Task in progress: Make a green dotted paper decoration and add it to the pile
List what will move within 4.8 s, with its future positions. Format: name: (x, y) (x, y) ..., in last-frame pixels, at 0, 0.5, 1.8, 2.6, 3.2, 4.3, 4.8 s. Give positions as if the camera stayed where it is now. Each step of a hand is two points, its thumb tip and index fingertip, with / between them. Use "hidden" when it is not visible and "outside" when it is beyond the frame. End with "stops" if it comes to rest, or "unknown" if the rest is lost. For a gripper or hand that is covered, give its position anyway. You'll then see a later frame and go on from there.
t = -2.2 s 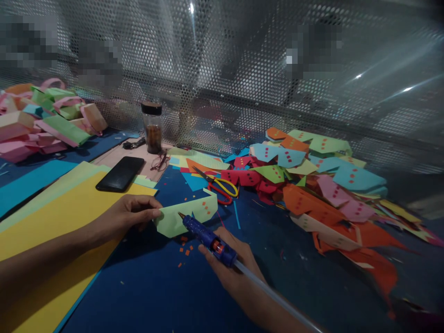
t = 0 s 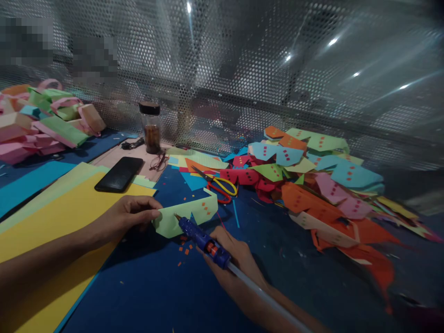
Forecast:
light green dotted paper decoration: (186, 212) (184, 208) (176, 189) (177, 192) (181, 201) (189, 218) (190, 221)
blue hot glue gun: (205, 241) (211, 238) (219, 252) (213, 259) (221, 254) (216, 253) (215, 253)
small orange paper dot: hidden hidden hidden hidden (173, 232) (178, 221) (177, 222)
left hand: (161, 212)/(160, 217) (160, 209)/(159, 212) (149, 194)/(148, 197) (151, 197)/(150, 198) (156, 202)/(154, 208) (162, 217)/(163, 222) (162, 220)/(162, 225)
right hand: (209, 248)/(213, 256) (202, 244)/(211, 252) (213, 265)/(217, 264) (211, 271)/(219, 273) (212, 264)/(227, 272) (215, 257)/(214, 260) (215, 256)/(215, 260)

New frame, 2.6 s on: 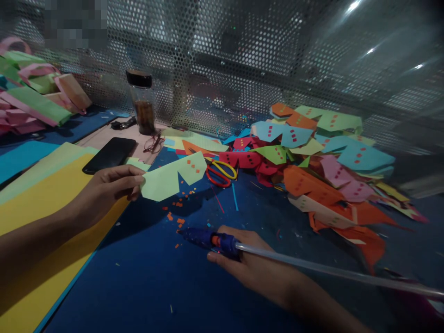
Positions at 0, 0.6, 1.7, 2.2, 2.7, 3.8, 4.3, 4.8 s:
light green dotted paper decoration: (173, 175) (178, 184) (186, 202) (187, 204) (186, 199) stops
blue hot glue gun: (212, 240) (220, 237) (215, 236) (214, 235) (216, 237) (213, 236) stops
small orange paper dot: hidden (169, 216) (175, 205) (174, 205) (173, 200) stops
left hand: (145, 179)/(144, 181) (151, 185)/(149, 191) (157, 200)/(159, 206) (157, 203)/(158, 208) (156, 198)/(155, 203) stops
right hand: (210, 252)/(218, 253) (211, 247)/(226, 254) (214, 239)/(213, 243) (214, 239)/(214, 242) (216, 241)/(214, 244) (216, 240)/(216, 244) (218, 239)/(218, 244) (220, 238)/(222, 246)

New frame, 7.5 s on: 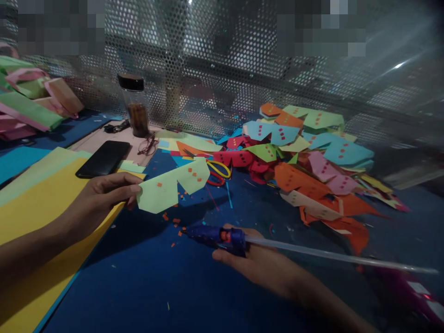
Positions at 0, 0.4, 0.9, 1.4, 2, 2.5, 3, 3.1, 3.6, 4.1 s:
light green dotted paper decoration: (173, 183) (174, 184) (176, 188) (180, 200) (182, 205) stops
blue hot glue gun: (217, 238) (213, 241) (221, 238) (219, 241) (215, 243) (215, 245) (214, 244) (214, 244) (216, 249) (216, 252)
small orange paper dot: (159, 184) (160, 186) (162, 191) (167, 200) (169, 206) stops
small orange paper dot: hidden hidden (176, 224) (174, 216) stops
left hand: (142, 188)/(141, 191) (143, 189)/(142, 193) (144, 192)/(143, 195) (149, 198)/(149, 204) (152, 203)/(151, 209) stops
right hand: (213, 250)/(214, 237) (212, 252)/(220, 254) (214, 249)/(222, 253) (212, 247)/(219, 250) (214, 247)/(212, 245) (217, 249)/(211, 243) (220, 246)/(210, 243) (219, 246)/(211, 243) (228, 245)/(214, 242) (233, 239)/(220, 241)

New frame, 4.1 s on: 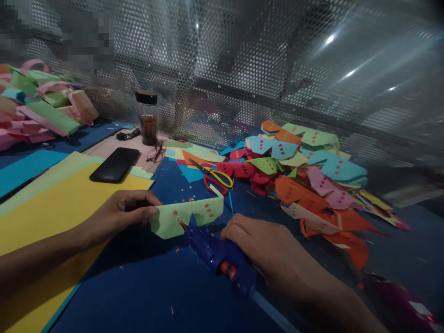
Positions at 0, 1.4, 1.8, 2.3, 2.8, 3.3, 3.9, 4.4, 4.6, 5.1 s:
light green dotted paper decoration: (187, 214) (187, 216) (186, 211) (186, 212) (185, 212) (186, 211) (186, 212) (185, 207) stops
blue hot glue gun: (220, 258) (213, 256) (215, 251) (213, 250) (212, 250) (213, 250) (211, 249) stops
small orange paper dot: (175, 213) (175, 216) (174, 210) (173, 212) (173, 212) (173, 211) (173, 212) (172, 207) stops
small orange paper dot: (179, 221) (178, 222) (177, 217) (176, 218) (176, 218) (176, 218) (176, 218) (175, 214) stops
left hand: (159, 210)/(158, 215) (160, 211)/(159, 217) (158, 206)/(159, 211) (158, 207)/(160, 212) (159, 208)/(159, 214) (158, 206)/(159, 211) (158, 208)/(159, 213) (157, 203)/(157, 208) stops
right hand: (235, 246)/(224, 248) (233, 244)/(221, 245) (235, 240)/(222, 244) (232, 240)/(221, 243) stops

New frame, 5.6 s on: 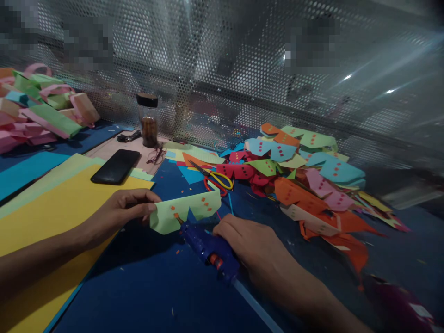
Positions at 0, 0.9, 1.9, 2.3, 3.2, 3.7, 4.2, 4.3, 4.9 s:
right hand: (232, 242)/(217, 244) (233, 243)/(217, 244) (225, 251)/(214, 243) (226, 252)/(212, 243) unknown

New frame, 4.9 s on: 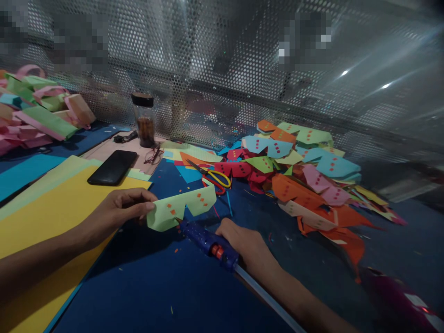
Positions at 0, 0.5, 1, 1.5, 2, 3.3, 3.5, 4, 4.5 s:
light green dotted paper decoration: (181, 204) (181, 205) (181, 205) (181, 203) (179, 196) (175, 191) (176, 190) (178, 196) (180, 200)
blue hot glue gun: (210, 244) (209, 243) (209, 242) (217, 240) (233, 231) (218, 246) (220, 244) (229, 242) (217, 242)
small orange paper dot: (169, 205) (169, 206) (169, 205) (169, 204) (166, 197) (163, 192) (163, 193) (165, 197) (167, 201)
small orange paper dot: (173, 212) (172, 212) (172, 211) (172, 212) (171, 204) (168, 198) (168, 198) (170, 203) (171, 207)
left hand: (157, 205)/(155, 209) (156, 205)/(156, 208) (156, 204)/(157, 208) (156, 204)/(156, 207) (153, 198)/(153, 200) (151, 195)/(151, 197) (152, 195)/(151, 197) (153, 197)/(152, 200) (155, 200)/(154, 203)
right hand: (222, 243)/(217, 243) (223, 243)/(217, 242) (223, 243)/(218, 242) (220, 241)/(217, 241) (217, 239)/(225, 243) (216, 256)/(228, 258) (216, 255)/(228, 257) (220, 248)/(226, 248) (221, 242)/(213, 240)

